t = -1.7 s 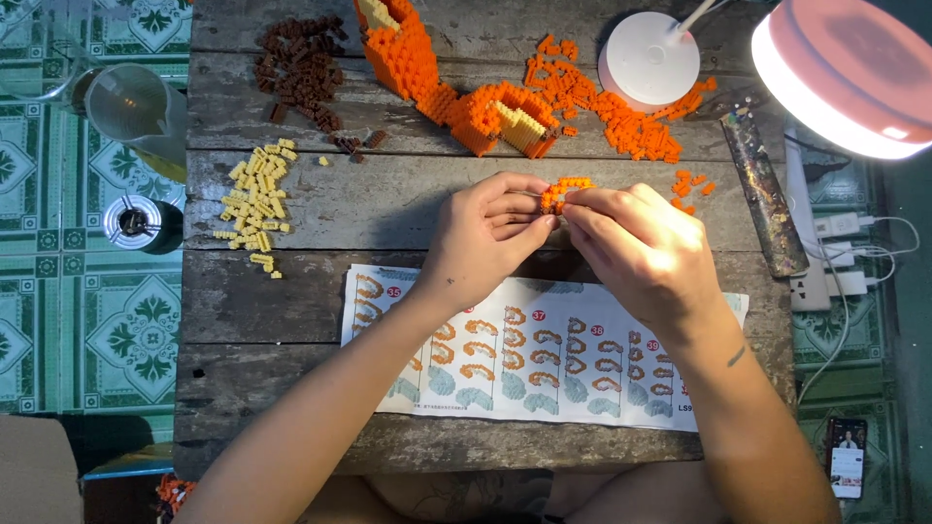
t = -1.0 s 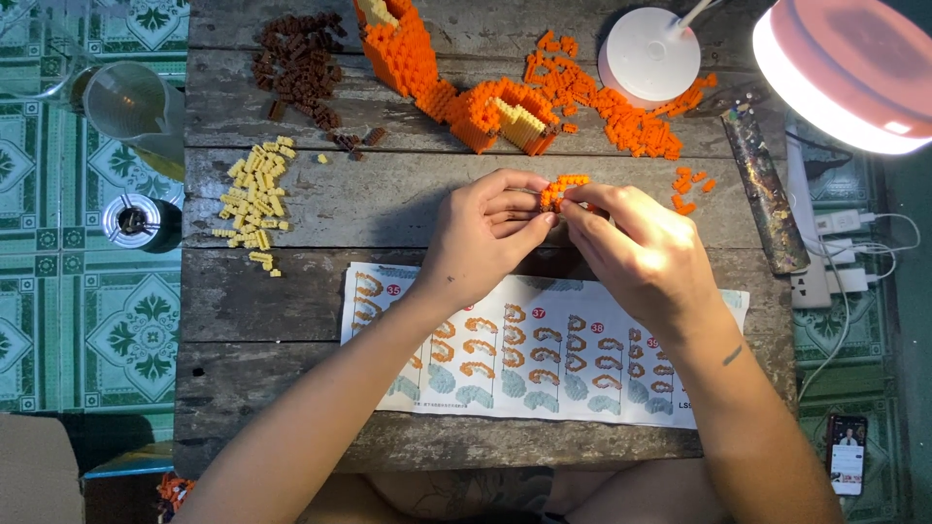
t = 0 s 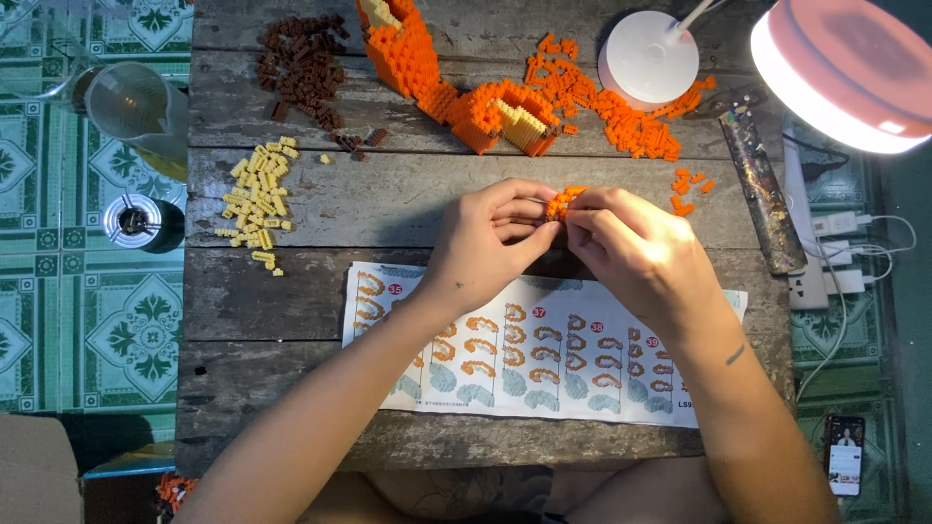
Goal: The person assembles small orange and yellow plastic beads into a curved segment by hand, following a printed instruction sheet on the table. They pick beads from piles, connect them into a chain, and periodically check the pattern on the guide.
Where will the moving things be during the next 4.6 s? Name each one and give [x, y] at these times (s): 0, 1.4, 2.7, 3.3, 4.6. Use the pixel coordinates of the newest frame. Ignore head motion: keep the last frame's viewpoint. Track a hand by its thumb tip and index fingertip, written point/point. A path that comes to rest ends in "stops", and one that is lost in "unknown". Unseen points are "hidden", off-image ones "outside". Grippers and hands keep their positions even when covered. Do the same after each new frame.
curved orange brick segment: [562, 201] [557, 213] [563, 205] [572, 210] [562, 222]
left hand: [553, 226]/[556, 195] [526, 204]/[544, 182] [556, 237]/[558, 218] [556, 242]/[557, 218] [344, 152]/[339, 153]
right hand: [577, 221]/[580, 221] [582, 213]/[576, 195] [588, 218]/[585, 202] [600, 203]/[595, 198] [598, 209]/[599, 200]

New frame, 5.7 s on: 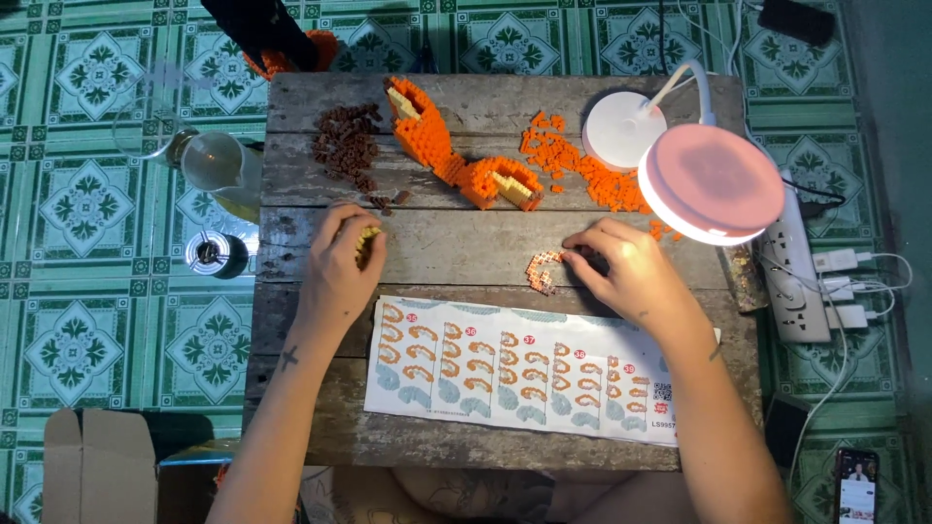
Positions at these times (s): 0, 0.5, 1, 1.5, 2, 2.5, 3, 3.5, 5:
pile of yellow bricks: [366, 242] [384, 249] [388, 226] [373, 236] stops
left hand: [382, 232]/[376, 229] [412, 247]/[409, 227] [406, 233]/[403, 233] [482, 260]/[486, 257] [490, 271]/[493, 270] [417, 241]/[424, 233] [399, 249]/[409, 236] [377, 273]/[379, 261] [463, 278]/[466, 270]

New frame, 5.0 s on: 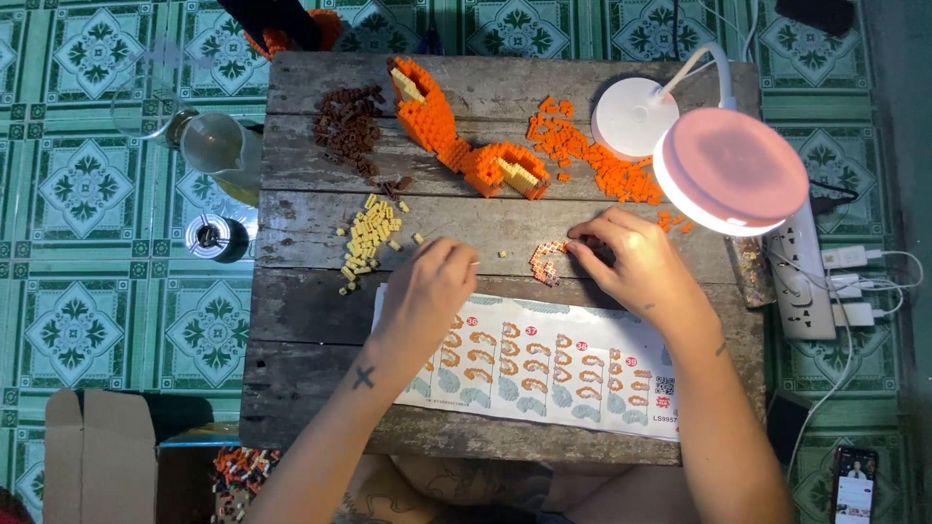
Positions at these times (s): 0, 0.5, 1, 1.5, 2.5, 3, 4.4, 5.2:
curved orange brick segment: [543, 259] [541, 262] [545, 262] [581, 246] [598, 225] stops
tiny yellow brick: [501, 253] [501, 253] [501, 253] [521, 255] [521, 256] [521, 256] [522, 247] [516, 244]
left hand: [469, 266]/[472, 259] [369, 271]/[367, 269] [464, 259]/[464, 263] [509, 257]/[504, 266] [496, 251]/[507, 245] [506, 250]/[519, 242] [513, 255]/[518, 238] [512, 254]/[516, 237]
right hand: [575, 248]/[578, 237] [574, 248]/[574, 240] [552, 270]/[557, 247] [572, 257]/[568, 234] [531, 257]/[523, 247] [533, 253]/[529, 253] [536, 242]/[531, 251] [526, 243]/[522, 249]

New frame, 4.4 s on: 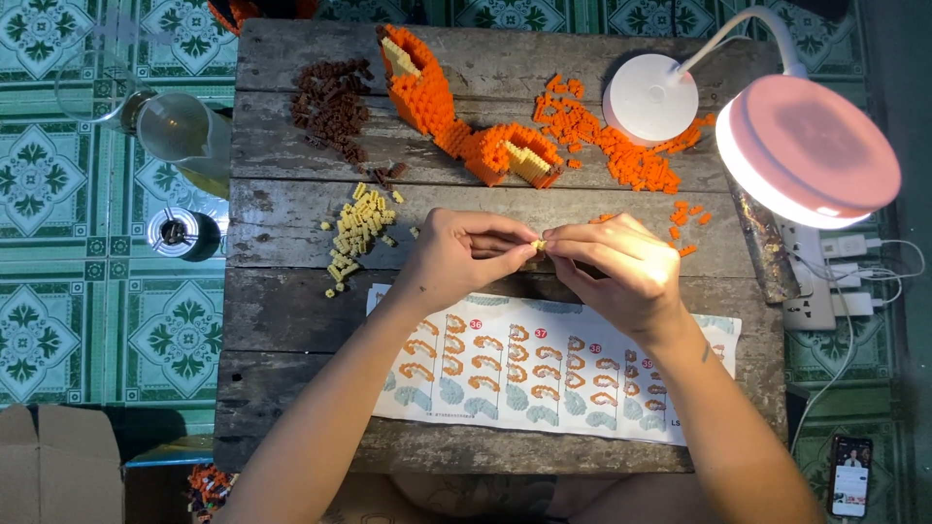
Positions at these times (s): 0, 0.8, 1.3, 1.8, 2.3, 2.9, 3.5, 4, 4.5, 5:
yellow brick strip: [537, 246] [539, 248] [523, 230] [527, 239] [523, 247] [518, 250] [509, 244] [512, 253] [525, 252] [520, 260]
small yellow brick: hidden hidden hidden [552, 224] [539, 231] [536, 233] [530, 225] [526, 237] hidden hidden
left hand: [526, 254]/[531, 235] [525, 252]/[528, 234] [507, 217]/[516, 211] [522, 230]/[529, 216] [522, 239]/[532, 217] [523, 239]/[534, 217] [514, 228]/[531, 213] [514, 235]/[524, 221] [517, 237]/[516, 242] [517, 242]/[515, 249]
right hand: [555, 238]/[551, 249] [545, 240]/[541, 247] [532, 270]/[527, 262] [564, 226]/[560, 220] [553, 227]/[550, 227] [553, 230]/[549, 229] [562, 224]/[553, 222] [547, 243]/[546, 244] stops

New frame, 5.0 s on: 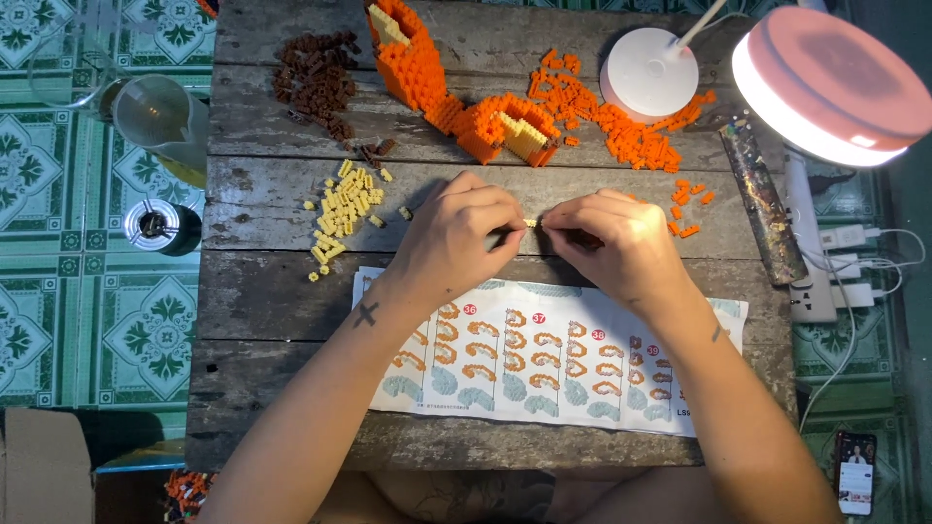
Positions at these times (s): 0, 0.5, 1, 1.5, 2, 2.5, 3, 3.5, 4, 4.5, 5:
left hand: [517, 228]/[515, 235] [520, 225]/[518, 235] [519, 224]/[519, 230] [521, 221]/[524, 225] [520, 223]/[520, 231] [519, 225]/[520, 234] [521, 222]/[523, 231] [430, 154]/[436, 150] [319, 137]/[324, 130] [406, 163]/[413, 155] [502, 234]/[517, 227]
right hand: [552, 226]/[555, 228] [550, 223]/[551, 225] [548, 229]/[551, 225] [555, 227]/[552, 217] [548, 223]/[547, 217] [549, 227]/[553, 223] [552, 239]/[552, 227] [555, 236]/[556, 227] [548, 239]/[550, 234] [539, 229]/[538, 217] [535, 230]/[530, 225]

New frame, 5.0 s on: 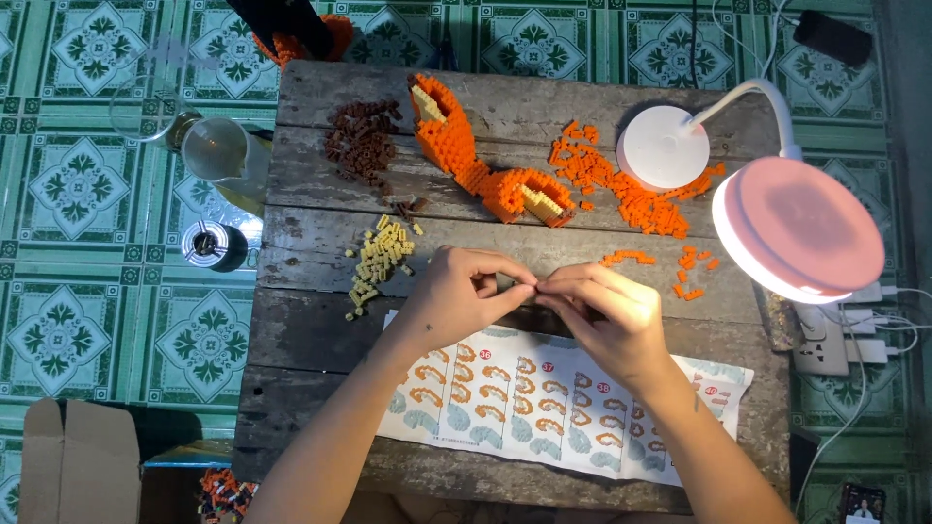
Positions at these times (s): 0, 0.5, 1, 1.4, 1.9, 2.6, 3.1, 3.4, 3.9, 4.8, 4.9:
small brown brick: [537, 287] [532, 297] [544, 305] [553, 297] [574, 268] [575, 258] [567, 269] [558, 281] [563, 283] [555, 279] [555, 279]
left hand: [517, 292]/[530, 286] [523, 297]/[523, 304] [380, 177]/[378, 183] [381, 180]/[380, 182] [390, 180]/[382, 180] [496, 258]/[505, 255] [558, 323]/[557, 317] [538, 280]/[540, 273] stops
right hand: [546, 291]/[541, 289] [547, 298]/[536, 310] [546, 306]/[549, 313] [557, 295]/[557, 289] [580, 264]/[569, 259] [584, 250]/[582, 250] [573, 264]/[574, 267] [564, 274]/[569, 278] [574, 286]/[574, 281] [562, 280]/[567, 283] [562, 281]/[567, 284]

